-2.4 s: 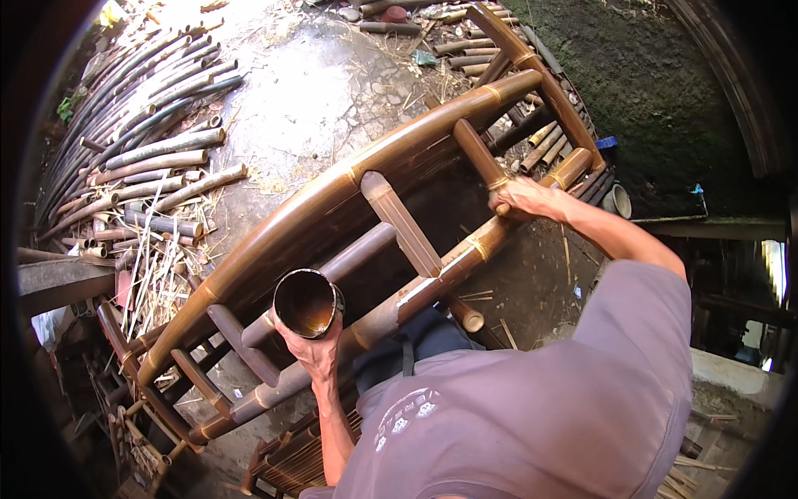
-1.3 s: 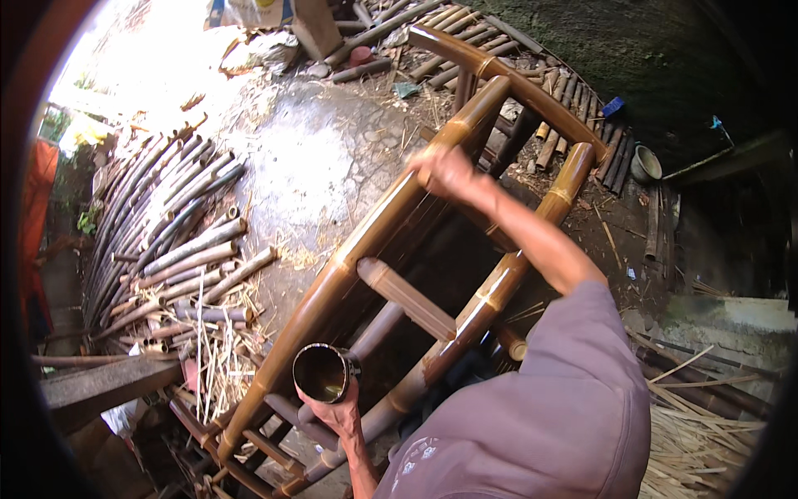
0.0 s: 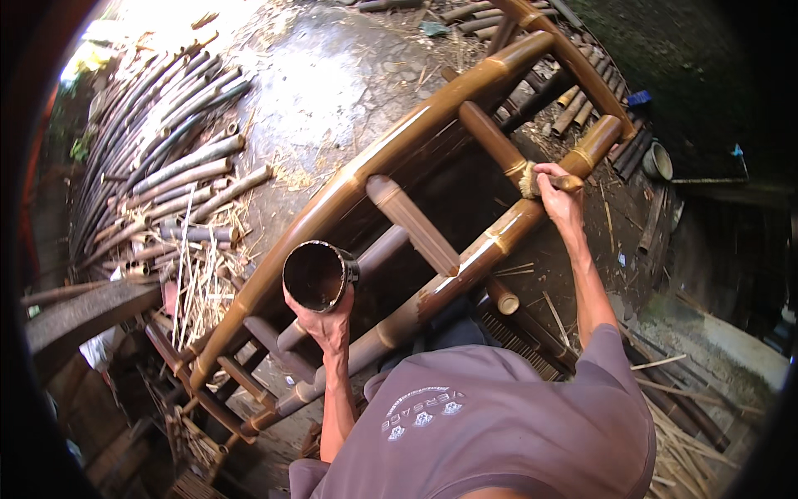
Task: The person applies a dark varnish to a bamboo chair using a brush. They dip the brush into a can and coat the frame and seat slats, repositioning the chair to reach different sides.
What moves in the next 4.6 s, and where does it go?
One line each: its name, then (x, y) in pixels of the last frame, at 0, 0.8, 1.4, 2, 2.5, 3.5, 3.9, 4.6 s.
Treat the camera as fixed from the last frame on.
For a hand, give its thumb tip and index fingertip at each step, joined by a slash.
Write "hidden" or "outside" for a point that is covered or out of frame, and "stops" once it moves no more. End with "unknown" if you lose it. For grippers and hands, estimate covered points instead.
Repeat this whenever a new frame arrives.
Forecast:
green varnish can: (318, 276) (298, 329) (292, 328) (306, 325) (307, 309) (298, 316) (305, 307) (333, 280)
wooden-handled paintbrush: (549, 182) (402, 213) (432, 253) (447, 153) (492, 181) (474, 217) (482, 290) (606, 140)
left hand: (349, 282)/(287, 273) (326, 331)/(273, 329) (320, 332)/(267, 327) (333, 329)/(279, 322) (335, 316)/(280, 308) (326, 323)/(273, 313) (330, 315)/(277, 303) (359, 290)/(303, 276)
right hand: (536, 173)/(533, 167) (409, 213)/(391, 213) (432, 256)/(430, 250) (437, 151)/(435, 145) (493, 195)/(494, 192) (478, 229)/(482, 219) (471, 287)/(466, 283) (603, 140)/(598, 137)

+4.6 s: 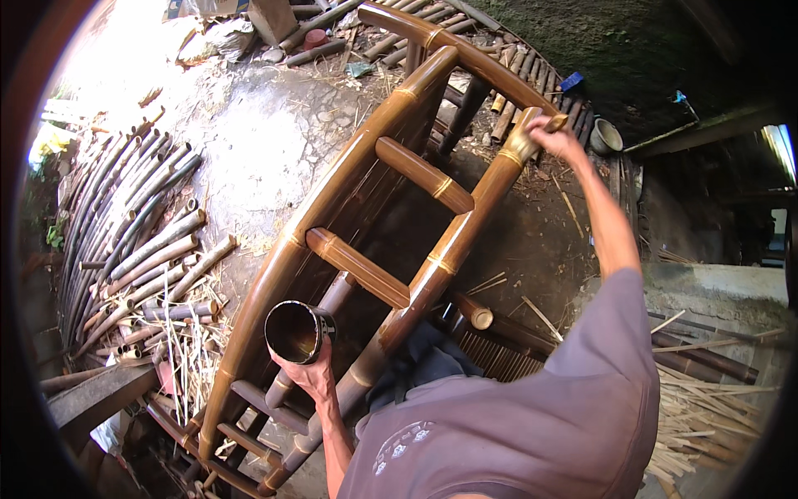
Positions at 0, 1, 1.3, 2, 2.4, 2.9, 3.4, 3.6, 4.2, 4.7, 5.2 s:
green varnish can: (298, 332) (303, 317) (299, 317) (301, 332) (287, 396) (287, 439) (298, 448) (301, 447) (287, 446) (267, 463) (259, 476)
wooden-handled paintbrush: (536, 133) (533, 96) (569, 136) (469, 283) (395, 363) (357, 421) (297, 455) (300, 450) (303, 448) (362, 421) (342, 427)
left hand: (324, 337)/(270, 333) (330, 322)/(275, 320) (325, 322)/(269, 316) (329, 338)/(273, 331) (315, 399)/(264, 392) (309, 441)/(264, 441) (322, 447)/(276, 449) (324, 446)/(278, 450) (313, 444)/(272, 444) (285, 463)/(252, 469) (275, 478)/(243, 480)
right hand: (533, 135)/(527, 134) (533, 97)/(525, 92) (560, 134)/(558, 131) (463, 290)/(458, 283) (396, 368)/(390, 363) (344, 420)/(342, 407) (293, 458)/(283, 449) (297, 454)/(286, 444) (295, 451)/(288, 437) (356, 422)/(354, 405) (338, 429)/(332, 423)

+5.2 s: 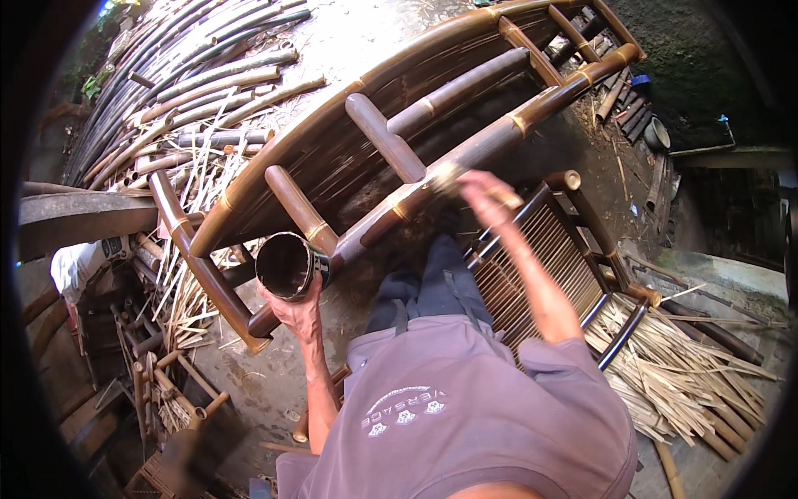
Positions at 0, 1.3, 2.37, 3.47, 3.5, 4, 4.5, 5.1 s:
green varnish can: (291, 266) (311, 238) (270, 342) (265, 355) (262, 355) (271, 409) (285, 400) (286, 380)
wooden-handled paintbrush: (474, 186) (520, 104) (351, 190) (463, 192) (462, 192) (265, 326) (305, 223) (291, 163)
left hand: (316, 275)/(259, 269) (339, 241)/(278, 255) (292, 341)/(257, 363) (282, 351)/(255, 375) (281, 350)/(252, 374) (282, 399)/(266, 423) (293, 390)/(280, 414) (298, 370)/(279, 401)
right hand: (469, 187)/(462, 179) (523, 104)/(523, 102) (352, 204)/(361, 192) (451, 198)/(442, 189) (459, 193)/(450, 184) (270, 333)/(260, 332) (306, 231)/(303, 232) (307, 174)/(297, 174)

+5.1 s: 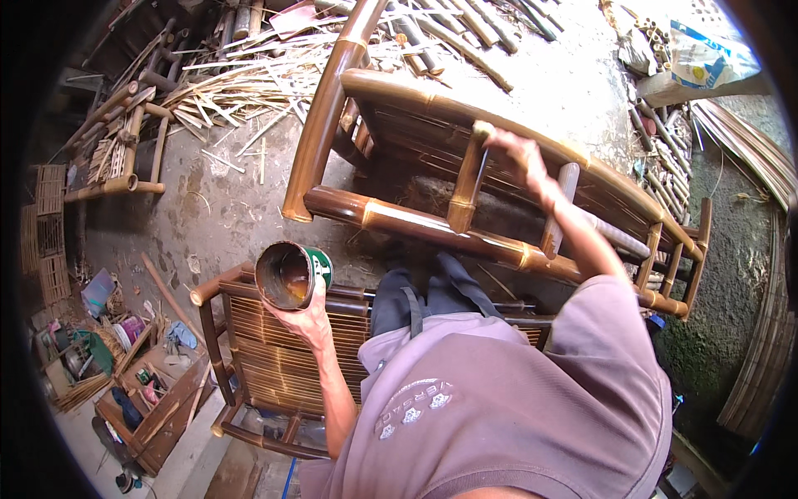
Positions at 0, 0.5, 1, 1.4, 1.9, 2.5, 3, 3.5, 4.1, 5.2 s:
green varnish can: (292, 274) (309, 262) (315, 266) (323, 257) (339, 250) (326, 294) (307, 294) (309, 309) (299, 314) (301, 309)
wooden-handled paintbrush: (496, 138) (376, 185) (506, 167) (572, 170) (608, 162) (368, 77) (307, 200) (335, 82) outside (314, 141)
left hand: (318, 279)/(261, 284) (339, 264)/(278, 269) (345, 271)/(284, 274) (348, 264)/(290, 263) (366, 260)/(304, 260) (357, 295)/(300, 302) (336, 295)/(283, 299) (336, 309)/(288, 320) (322, 313)/(281, 333) (323, 303)/(287, 326)
right hand: (495, 158)/(490, 150) (374, 194)/(376, 192) (504, 173)/(497, 170) (554, 162)/(557, 153) (598, 153)/(599, 151) (372, 71)/(365, 70) (308, 202)/(298, 201) (330, 89)/(324, 90) outside (302, 147)/(298, 144)

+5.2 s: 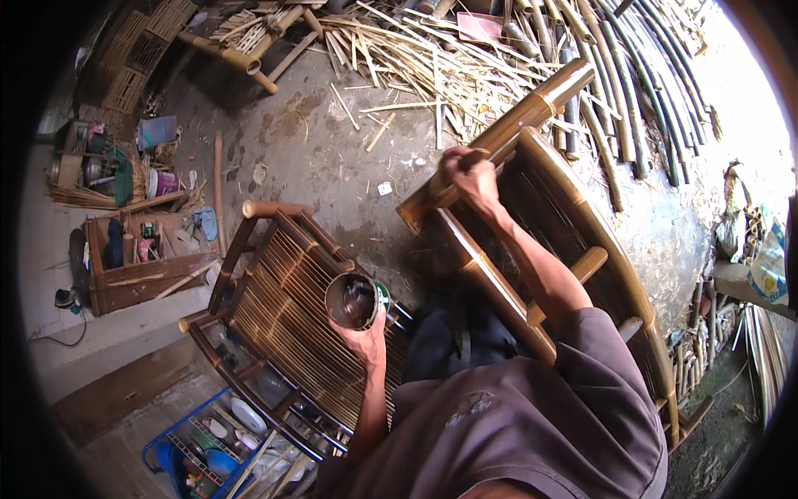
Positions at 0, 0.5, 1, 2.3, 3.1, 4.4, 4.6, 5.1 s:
green varnish can: (355, 301) (359, 292) (373, 281) (525, 305) (567, 310) (565, 292) (558, 292) (551, 286)
wooden-handled paintbrush: (461, 166) (524, 243) (642, 285) (654, 341) (675, 373) (621, 311) (604, 309) (579, 373)
left hand: (380, 309)/(332, 306) (381, 306)/(333, 289) (388, 300)/(342, 273) (527, 325)/(508, 284) (566, 331)/(559, 288) (555, 321)/(567, 268) (548, 320)/(560, 267) (542, 312)/(552, 260)
right hand: (448, 164)/(445, 158) (515, 244)/(512, 235) (644, 276)/(643, 273) (648, 338)/(651, 332) (676, 368)/(679, 358) (616, 309)/(617, 306) (606, 310)/(605, 307) (577, 377)/(580, 369)

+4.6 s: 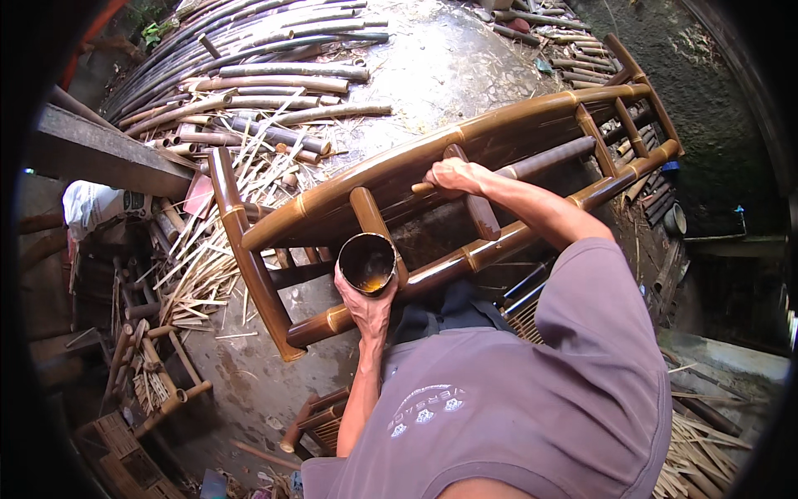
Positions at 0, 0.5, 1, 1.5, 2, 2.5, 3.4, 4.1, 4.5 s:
green varnish can: (368, 262) (360, 267) (389, 256) (399, 262) (398, 257) (377, 248) (415, 223) (385, 263) (373, 263)
wooden-handled paintbrush: (434, 186) (491, 231) (418, 238) (414, 249) (427, 259) (504, 212) (569, 129) (473, 160) (507, 228)
left hand: (396, 275)/(341, 258) (387, 279)/(334, 264) (407, 272)/(363, 246) (420, 280)/(378, 249) (422, 274)/(381, 243) (400, 262)/(352, 239) (437, 235)/(386, 221) (410, 271)/(355, 270) (401, 273)/(343, 266)
right hand: (434, 184)/(434, 183) (494, 236)/(488, 228) (404, 245)/(395, 233) (402, 256)/(395, 243) (414, 262)/(408, 251) (504, 204)/(499, 196) (569, 135)/(565, 131) (464, 157)/(461, 156) (505, 233)/(498, 231)

